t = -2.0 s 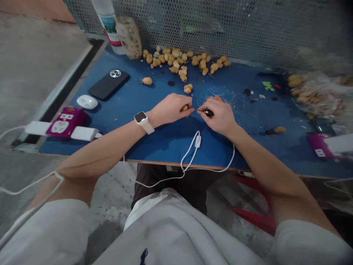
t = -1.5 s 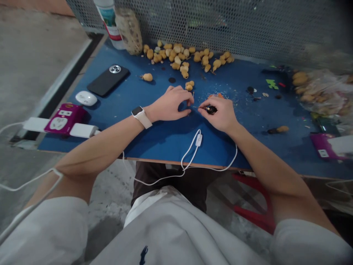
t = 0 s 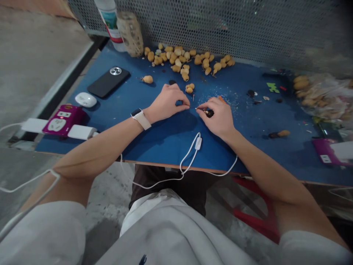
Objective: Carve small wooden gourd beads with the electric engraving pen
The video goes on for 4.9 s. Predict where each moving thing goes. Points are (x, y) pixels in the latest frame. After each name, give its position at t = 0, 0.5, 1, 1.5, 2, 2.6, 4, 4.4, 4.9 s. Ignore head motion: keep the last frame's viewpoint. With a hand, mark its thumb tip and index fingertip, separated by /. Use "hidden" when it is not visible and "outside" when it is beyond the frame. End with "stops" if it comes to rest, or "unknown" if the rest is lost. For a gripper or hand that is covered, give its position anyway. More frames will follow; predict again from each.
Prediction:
black electric engraving pen: (208, 113) (210, 112) (208, 114) (212, 114) (216, 112) (216, 111) (209, 113) stops
left hand: (188, 106)/(188, 108) (190, 106)/(189, 108) (193, 109)/(193, 111) (196, 109)/(196, 110) (195, 104)/(199, 104) (195, 106)/(195, 108) (193, 110)/(192, 111) stops
right hand: (196, 110)/(195, 111) (198, 109)/(196, 109) (195, 111)/(194, 111) (197, 112)/(197, 109) (200, 109)/(201, 108) (200, 109)/(201, 107) (198, 117)/(199, 108) (197, 117)/(198, 110) (197, 116)/(198, 112)

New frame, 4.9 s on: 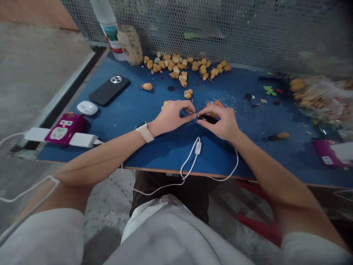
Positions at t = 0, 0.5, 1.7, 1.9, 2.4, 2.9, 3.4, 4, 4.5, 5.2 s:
black electric engraving pen: (208, 119) (208, 119) (207, 120) (206, 122) (206, 123) (206, 124) (204, 125) (213, 115) (214, 118) (207, 137)
small tan wooden gourd: (163, 107) (163, 107) (163, 107) (163, 107) (163, 107) (163, 107) (163, 107) (174, 110) (193, 117) (187, 108)
left hand: (194, 115)/(194, 115) (193, 112)/(191, 116) (194, 114)/(193, 116) (196, 117)/(195, 119) (195, 120)/(192, 122) (196, 122)/(192, 124) (194, 123)/(192, 122) (175, 116)/(175, 111) (189, 120)/(193, 113) (181, 117)/(192, 108)
right hand: (196, 121)/(197, 116) (196, 122)/(197, 115) (195, 124)/(198, 116) (198, 124)/(200, 121) (198, 124)/(202, 125) (196, 127)/(201, 126) (197, 127)/(200, 127) (202, 116)/(206, 114) (197, 120)/(200, 116) (194, 149)/(199, 148)

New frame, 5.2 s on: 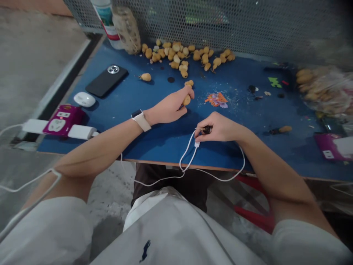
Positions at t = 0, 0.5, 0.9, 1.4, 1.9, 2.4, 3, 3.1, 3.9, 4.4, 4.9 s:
black electric engraving pen: (206, 130) (205, 127) (207, 128) (208, 127) (212, 107) (217, 104) (241, 89) (239, 91) (223, 106) stops
left hand: (181, 110)/(192, 100) (186, 107)/(191, 104) (189, 109)/(191, 106) (189, 110)/(192, 106) (189, 111)/(192, 106) (190, 113)/(190, 110) stops
right hand: (194, 142)/(198, 141) (192, 143)/(204, 136) (194, 140)/(204, 137) (193, 141)/(204, 136) (202, 116)/(212, 105) (217, 97)/(211, 89) (231, 79)/(214, 77) (230, 80)/(212, 79) (207, 102)/(203, 105) stops

